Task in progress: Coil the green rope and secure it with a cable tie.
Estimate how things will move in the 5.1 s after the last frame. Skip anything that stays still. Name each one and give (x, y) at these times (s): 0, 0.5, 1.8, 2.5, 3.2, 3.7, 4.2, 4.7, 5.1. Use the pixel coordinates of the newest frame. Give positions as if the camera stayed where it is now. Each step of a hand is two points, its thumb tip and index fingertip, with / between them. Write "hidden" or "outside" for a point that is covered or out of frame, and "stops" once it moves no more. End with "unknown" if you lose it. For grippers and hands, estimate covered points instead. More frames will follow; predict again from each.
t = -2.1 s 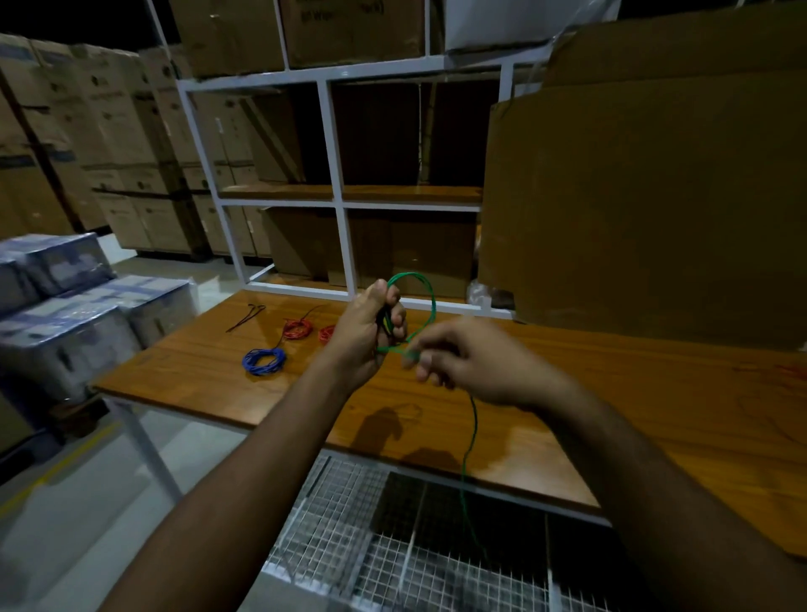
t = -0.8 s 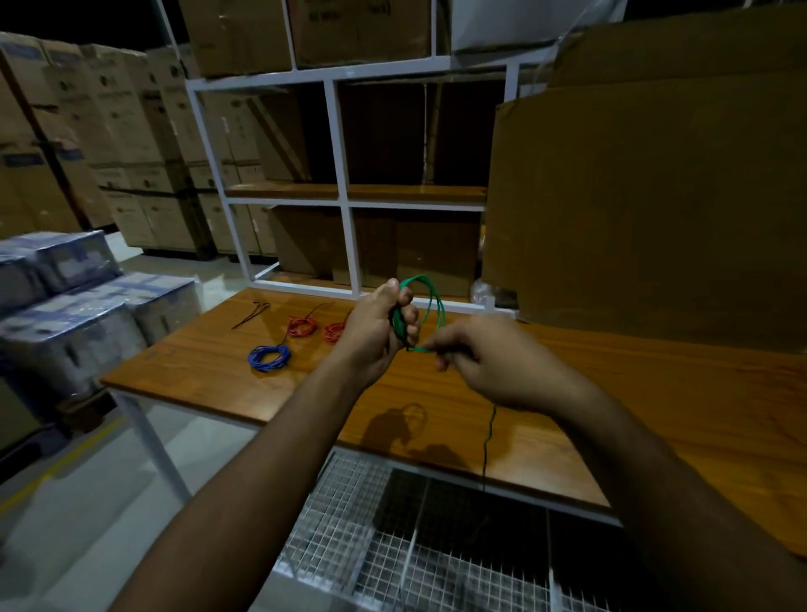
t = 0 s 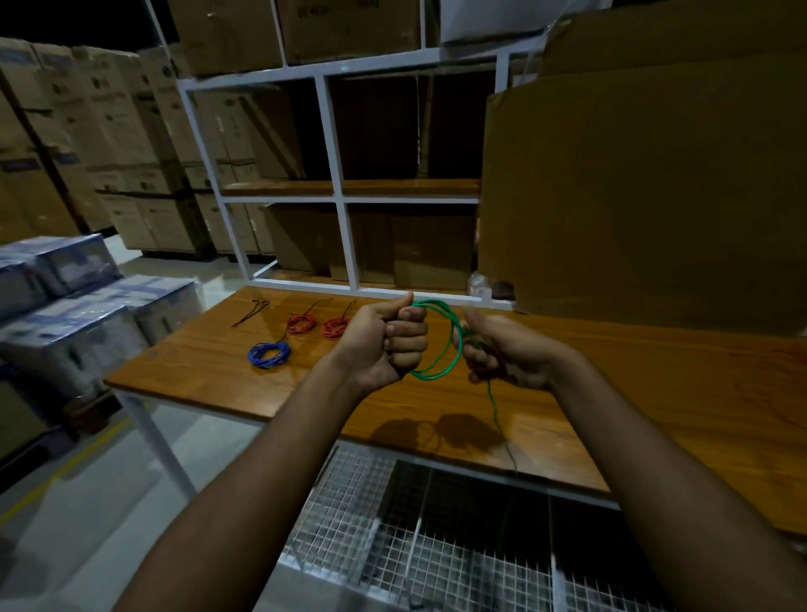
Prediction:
green rope: (439, 339) (425, 322) (441, 322) (420, 320) (416, 300) (440, 332) (403, 295) (414, 310) (431, 344)
left hand: (415, 296)/(406, 316) (405, 281)/(389, 304) (413, 285)/(429, 303) (382, 284)/(390, 303) (383, 269)/(396, 287) (411, 296)/(427, 314) (363, 262)/(371, 280) (383, 275)/(396, 296) (404, 306)/(416, 322)
right hand: (457, 308)/(457, 342) (501, 354)/(495, 354) (446, 275)/(440, 273) (452, 339)/(441, 336) (422, 362)/(393, 352) (442, 272)/(438, 271) (467, 383)/(460, 380) (429, 343)/(407, 335) (446, 296)/(427, 294)

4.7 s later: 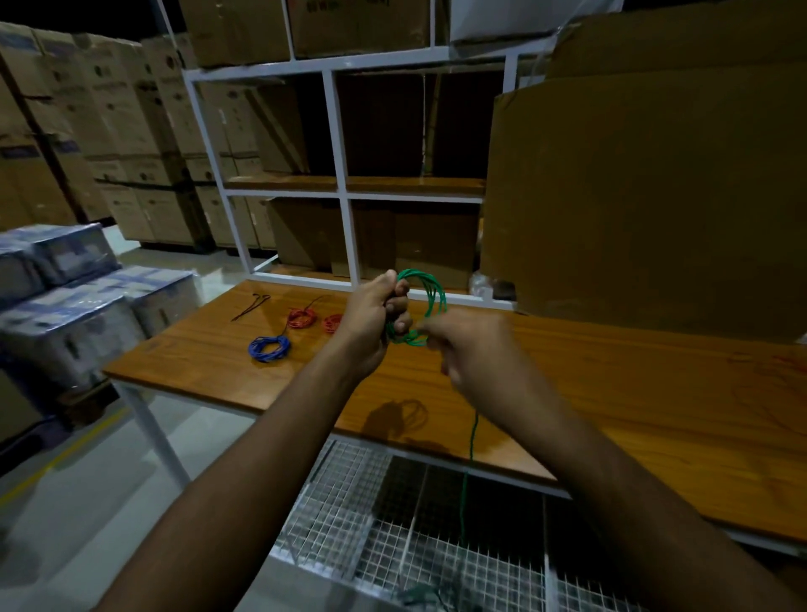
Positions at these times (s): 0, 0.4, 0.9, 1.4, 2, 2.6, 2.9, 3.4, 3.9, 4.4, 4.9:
green rope: (421, 307) (437, 341) (392, 308) (411, 311) (418, 333) (427, 356) (414, 340) (387, 354) (379, 384) (386, 405) (393, 413)
left hand: (390, 272)/(402, 292) (411, 302)/(422, 319) (360, 273)/(366, 292) (378, 277)/(388, 296) (395, 293)/(405, 314) (404, 313)/(400, 336) (382, 303)/(380, 322) (356, 317)/(356, 338) (354, 346)/(353, 370) (371, 370)/(372, 398) (377, 376)/(378, 403)
right hand: (435, 340)/(414, 331) (453, 293)/(434, 292) (466, 364)/(458, 359) (422, 407)/(417, 414) (431, 342)/(426, 335) (461, 322)/(453, 348) (469, 379)/(436, 383) (423, 430)/(422, 416) (453, 405)/(455, 404) (452, 421)/(457, 421) (431, 439)/(438, 442)

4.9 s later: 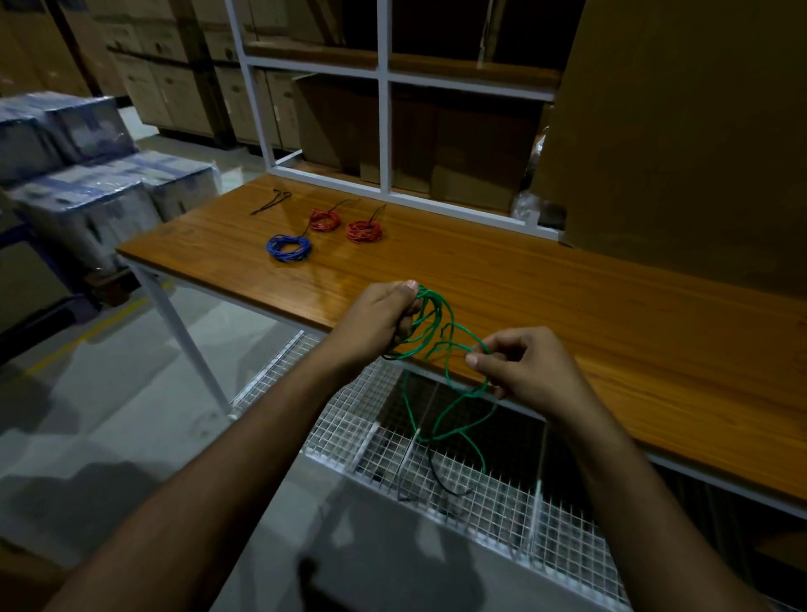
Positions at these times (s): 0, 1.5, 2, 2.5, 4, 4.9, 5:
green rope: (426, 326) (393, 299) (410, 313) (417, 309) (454, 339) (420, 300) (425, 311)
left hand: (413, 282)/(412, 311) (367, 256)/(366, 283) (386, 275)/(389, 300) (396, 271)/(400, 294) (430, 292)/(439, 318) (389, 262)/(393, 283) (392, 270)/(398, 294)
right hand: (464, 359)/(472, 363) (442, 361)/(446, 362) (535, 330)/(519, 330) (423, 347)/(410, 368) (458, 286)/(484, 295) (438, 406)/(438, 421) (433, 413)/(411, 416)

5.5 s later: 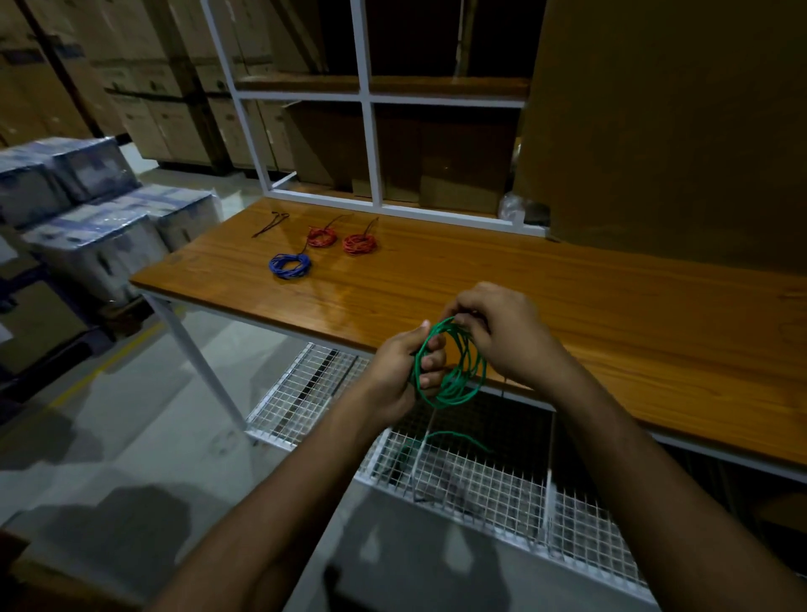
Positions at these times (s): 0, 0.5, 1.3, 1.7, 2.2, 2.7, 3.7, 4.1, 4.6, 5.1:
green rope: (450, 363) (417, 339) (398, 344) (390, 368) (349, 319) (379, 329) (432, 333) (442, 323) (461, 345) (469, 366)
left hand: (428, 323)/(434, 347) (386, 302)/(389, 325) (378, 308)/(381, 329) (372, 325)/(373, 348) (317, 286)/(315, 305) (361, 298)/(367, 320) (403, 299)/(403, 317) (408, 296)/(414, 313) (422, 326)/(437, 342) (439, 334)/(460, 352)
right hand: (454, 313)/(446, 319) (477, 340)/(474, 358) (412, 323)/(431, 330) (394, 302)/(415, 307) (393, 368)/(390, 386) (372, 376)/(376, 361) (473, 340)/(466, 334) (457, 370)/(454, 356) (471, 393)/(477, 400) (461, 355)/(456, 349)

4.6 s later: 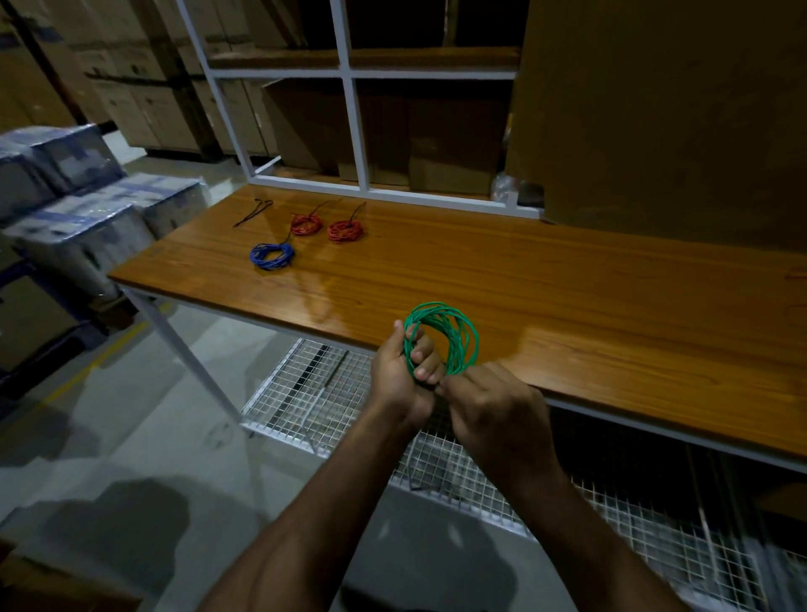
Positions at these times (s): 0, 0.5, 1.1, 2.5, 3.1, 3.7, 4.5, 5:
green rope: (443, 341) (450, 364) (461, 384) (429, 411) (304, 369) (230, 330) (219, 243) (202, 239)
left hand: (402, 320)/(416, 338) (420, 328)/(440, 349) (434, 330)/(438, 353) (402, 369)/(418, 390) (272, 328)/(282, 348) (206, 306)/(220, 318) (202, 223)/(218, 234) (182, 230)/(182, 234)
right hand: (453, 392)/(458, 401) (440, 353)/(434, 347) (432, 327)/(444, 332) (432, 368)/(439, 384) (305, 339)/(301, 359) (232, 289)/(233, 312) (219, 213)/(224, 237) (226, 210)/(233, 229)

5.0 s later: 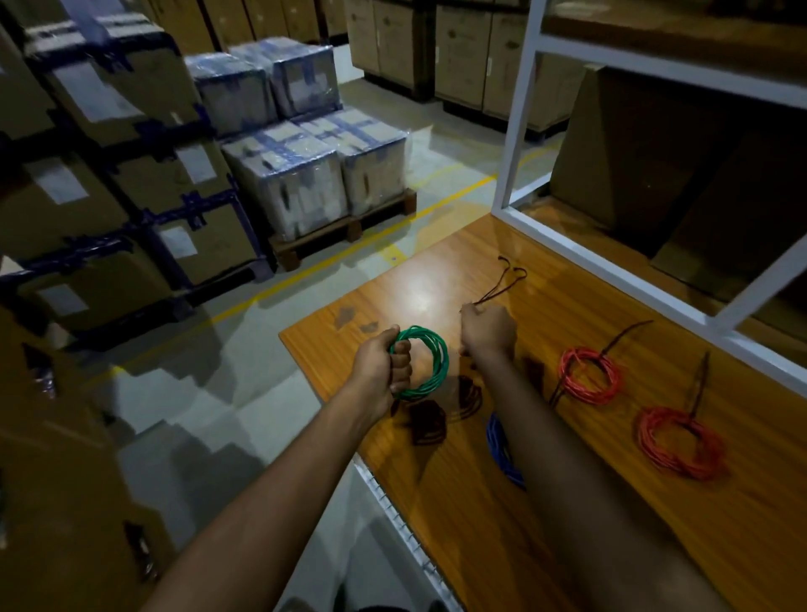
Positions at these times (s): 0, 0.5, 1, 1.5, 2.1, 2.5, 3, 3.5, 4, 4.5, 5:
green rope: (420, 363) (403, 364) (366, 370) (341, 382) (345, 396) (345, 413) (337, 414) (346, 418) (362, 431) (354, 432) (354, 434)
black cable tie: (496, 284) (494, 288) (413, 323) (391, 322) (354, 332) (337, 402) (333, 419) (333, 420) (367, 424) (361, 417) (361, 417)
left hand: (396, 330)/(396, 353) (376, 328)/(386, 345) (334, 336)/(340, 346) (303, 348)/(301, 368) (306, 358)/(312, 360) (314, 369)/(317, 380) (313, 376)/(306, 395) (317, 381)/(311, 395) (334, 385)/(336, 398) (327, 383)/(331, 396) (327, 383)/(333, 397)
right hand: (466, 299)/(462, 327) (462, 319)/(467, 334) (408, 345)/(425, 356) (402, 312)/(396, 317) (368, 303)/(364, 304) (322, 350)/(320, 349) (353, 414)/(336, 405) (341, 477)/(346, 475) (365, 384)/(360, 378) (352, 379)/(354, 375) (348, 375)/(349, 372)

